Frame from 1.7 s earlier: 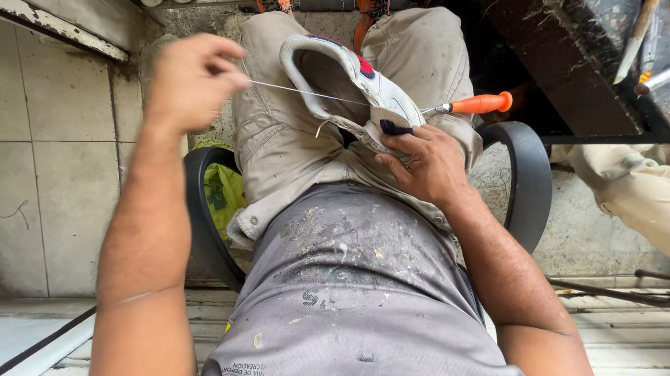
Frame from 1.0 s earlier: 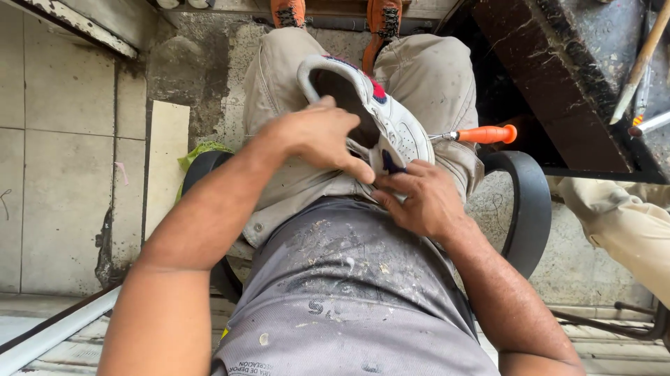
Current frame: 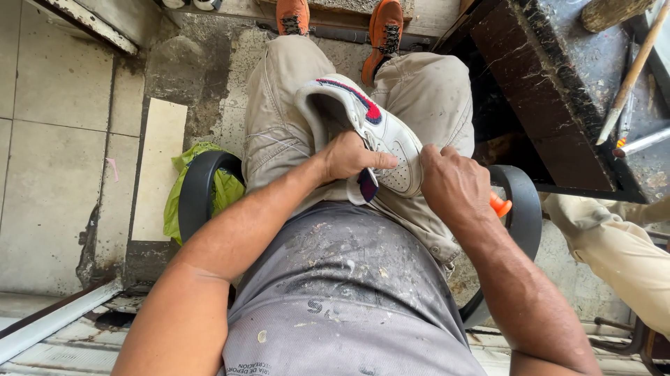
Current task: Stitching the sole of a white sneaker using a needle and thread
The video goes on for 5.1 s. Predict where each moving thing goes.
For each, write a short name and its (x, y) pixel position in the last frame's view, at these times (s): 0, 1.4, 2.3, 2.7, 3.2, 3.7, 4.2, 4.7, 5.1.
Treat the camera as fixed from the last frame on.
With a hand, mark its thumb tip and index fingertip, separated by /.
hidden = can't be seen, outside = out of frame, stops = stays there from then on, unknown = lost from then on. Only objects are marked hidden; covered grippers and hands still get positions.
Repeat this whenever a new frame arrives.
white sneaker with red and blue swoosh: (368, 132) (372, 126) (377, 122) (376, 120) (371, 125) (375, 132) (378, 137) stops
orange-handled stitching awl: (496, 204) (424, 228) (446, 241) (421, 199) (447, 211) stops
white thread: hidden (441, 159) (434, 184) (433, 162) (460, 186) (457, 161) (452, 176) (444, 162) (462, 183)
left hand: (403, 164)/(395, 153) (387, 130)/(371, 131) (389, 125)/(371, 126) (392, 129)/(378, 129) (391, 135)/(371, 130) (387, 149)/(368, 146) (359, 154)/(338, 140) (330, 161)/(326, 148) (213, 97)/(207, 110)
right hand: (428, 165)/(435, 169) (418, 236)/(422, 227) (437, 247)/(436, 232) (435, 182)/(443, 166) (529, 273)/(522, 256) (507, 150)/(561, 117) (499, 197)/(511, 179) (462, 192)/(463, 176) outside

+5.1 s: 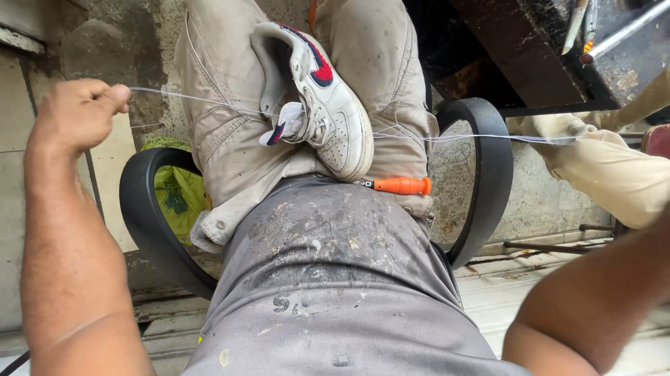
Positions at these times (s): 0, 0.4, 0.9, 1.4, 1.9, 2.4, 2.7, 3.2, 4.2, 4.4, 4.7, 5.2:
white sneaker with red and blue swoosh: (319, 99) (319, 99) (320, 103) (317, 107) (324, 104) (323, 112) (322, 112) (326, 113) (318, 116) (319, 112) (320, 113) (318, 106)
orange-handled stitching awl: (393, 185) (393, 185) (393, 185) (393, 185) (398, 205) (444, 194) (435, 191) (434, 187) (413, 188) (431, 193) (471, 205) (470, 220)
white thread: (419, 137) (205, 98) (207, 112) (165, 119) (406, 151) stops
left hand: (126, 91)/(124, 108) (50, 55)/(86, 85) (59, 37)/(84, 72) outside/(9, 79) (311, 75)/(300, 67) (337, 160)/(347, 135) (336, 158)/(345, 139) (338, 170)/(347, 165) (346, 164)/(346, 144) (344, 164)/(330, 144) (342, 161)/(329, 138) (341, 158)/(336, 129)
right hand: outside/(664, 134) (450, 151)/(431, 125) (345, 162)/(381, 128) (344, 164)/(378, 157) (394, 207)/(400, 200) (429, 211)/(421, 183) (429, 206)/(421, 180) (438, 196)/(425, 176) (418, 200)/(404, 187) stops

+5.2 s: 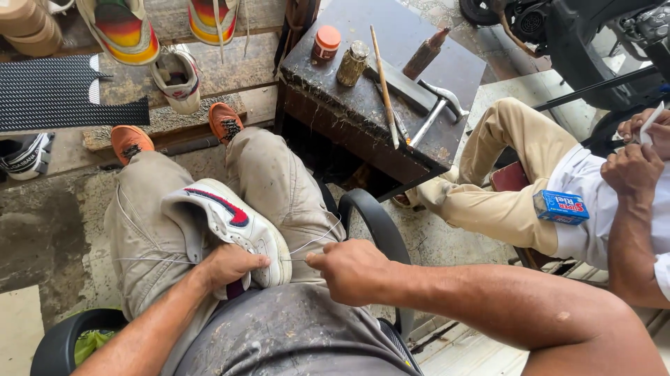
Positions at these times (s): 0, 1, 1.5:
left hand: (267, 267)/(259, 244) (264, 264)/(259, 246) (268, 260)/(264, 258)
right hand: (325, 275)/(318, 267) (325, 273)/(316, 268) (330, 269)/(307, 256)

